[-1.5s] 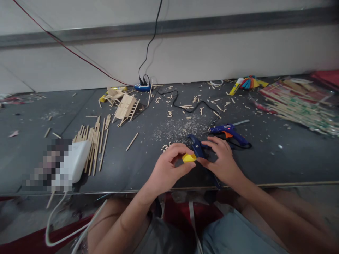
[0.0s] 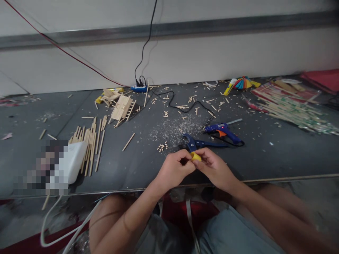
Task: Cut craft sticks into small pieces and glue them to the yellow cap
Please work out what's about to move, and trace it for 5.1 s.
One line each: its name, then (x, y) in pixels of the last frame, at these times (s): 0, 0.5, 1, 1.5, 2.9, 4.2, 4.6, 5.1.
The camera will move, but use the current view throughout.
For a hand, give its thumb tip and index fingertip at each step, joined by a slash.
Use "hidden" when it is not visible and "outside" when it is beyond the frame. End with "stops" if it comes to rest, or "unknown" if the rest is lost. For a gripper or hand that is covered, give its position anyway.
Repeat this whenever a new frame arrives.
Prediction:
left hand: (191, 163)/(191, 165) (190, 162)/(191, 164) (190, 158)/(193, 158) (188, 161)/(190, 163) unknown
right hand: (193, 161)/(193, 156) (194, 161)/(193, 157) (195, 156)/(195, 154) (193, 158)/(193, 158) (198, 156)/(194, 151) (193, 169)/(196, 162) (196, 162)/(197, 158) (199, 161)/(198, 156)

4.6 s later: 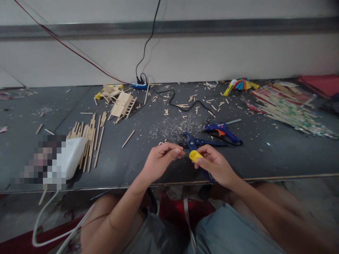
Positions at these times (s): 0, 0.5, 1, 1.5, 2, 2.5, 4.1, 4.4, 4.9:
yellow plastic cap: (195, 157) (198, 155) (200, 153) (196, 153) (165, 134) (159, 140) (166, 139) (169, 141) (171, 141)
dark blue cutting pliers: (197, 143) (197, 143) (197, 143) (197, 143) (197, 143) (196, 144) hidden (251, 127) (253, 125)
left hand: (180, 150)/(182, 151) (164, 182)/(167, 169) (191, 184)/(188, 178) (204, 163)/(204, 149) (169, 136)/(166, 133) (159, 136)/(159, 136) (169, 145)/(166, 137) (172, 146)/(172, 137) (172, 143)/(175, 137)
right hand: (196, 160)/(196, 156) (198, 158)/(198, 154) (202, 157)/(201, 150) (203, 156)/(196, 154) (196, 165)/(195, 142) (197, 169)/(195, 145) unknown

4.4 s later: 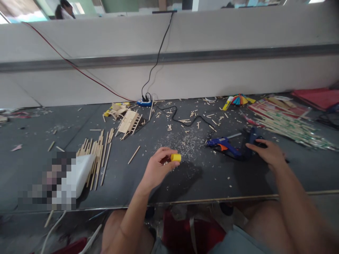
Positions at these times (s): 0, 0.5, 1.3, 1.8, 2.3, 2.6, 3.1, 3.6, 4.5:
yellow plastic cap: (176, 157) (178, 158) (189, 160) (194, 161) (195, 164) (195, 164) (195, 168) stops
left hand: (179, 163)/(178, 154) (179, 160)/(181, 154) (187, 166)/(188, 154) (193, 166)/(191, 163) (194, 168)/(193, 170) (193, 168)/(194, 170) (192, 171)/(192, 174) (191, 172)/(192, 173) (189, 171)/(190, 172)

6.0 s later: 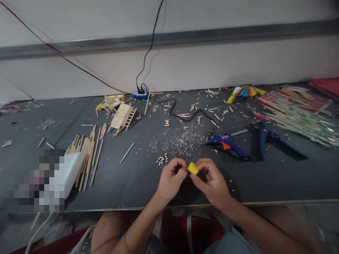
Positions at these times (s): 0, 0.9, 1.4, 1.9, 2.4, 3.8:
left hand: (185, 169)/(186, 168) (120, 138)/(123, 140) (152, 150)/(154, 139) (187, 174)/(191, 164) (189, 176)/(195, 168) (194, 174)/(192, 181)
right hand: (194, 175)/(198, 171) (195, 171)/(193, 163) (193, 171)/(194, 169) (193, 171)/(192, 169) (195, 172)/(194, 172) (198, 169)/(198, 174)

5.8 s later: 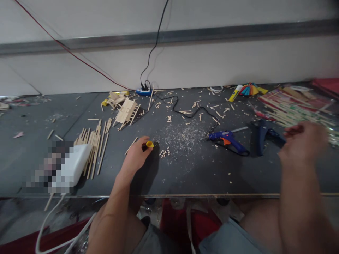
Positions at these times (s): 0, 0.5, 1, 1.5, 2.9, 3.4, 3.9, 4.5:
yellow plastic cap: (150, 145) (161, 149) (160, 158) (153, 154) (197, 159) (201, 153) (199, 154) (196, 159)
blue hot glue gun: (227, 137) (227, 137) (225, 138) (231, 132) (213, 146) (219, 141) (217, 142) (212, 145)
left hand: (152, 148)/(151, 139) (161, 150)/(163, 151) (161, 151)/(159, 161) (154, 147)/(151, 158) (196, 167)/(192, 153) (168, 155)/(169, 156) (167, 152)/(168, 152) (196, 165)/(194, 155)
right hand: (298, 125)/(299, 127) (237, 137)/(239, 135) (226, 145)/(233, 136) (228, 142)/(230, 140) (200, 158)/(201, 152) (204, 153)/(206, 149) (203, 155)/(204, 151) (199, 159)/(199, 153)

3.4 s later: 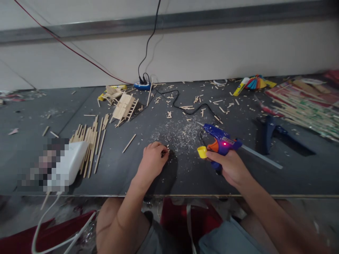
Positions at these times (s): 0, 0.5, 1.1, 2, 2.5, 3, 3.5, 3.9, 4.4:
yellow plastic cap: (202, 152) (201, 153) (197, 158) (197, 160) (197, 160) (195, 158) (197, 159) (192, 157) (181, 150)
blue hot glue gun: (222, 140) (221, 141) (215, 144) (214, 144) (214, 145) (212, 147) (216, 145) (219, 144) hidden
left hand: (167, 153)/(168, 154) (167, 150)/(168, 151) (197, 165)/(195, 154) (196, 166)/(196, 156) (195, 167)/(200, 157) (196, 164)/(195, 158) (198, 166)/(195, 153) (195, 165)/(193, 151) (184, 157)/(179, 145)
right hand: (207, 153)/(208, 148) (205, 154)/(206, 149) (201, 159)/(201, 152) (199, 159)/(199, 152) (199, 159)/(199, 152) (197, 162)/(198, 154) (199, 161)/(198, 152) (206, 155)/(205, 148) unknown

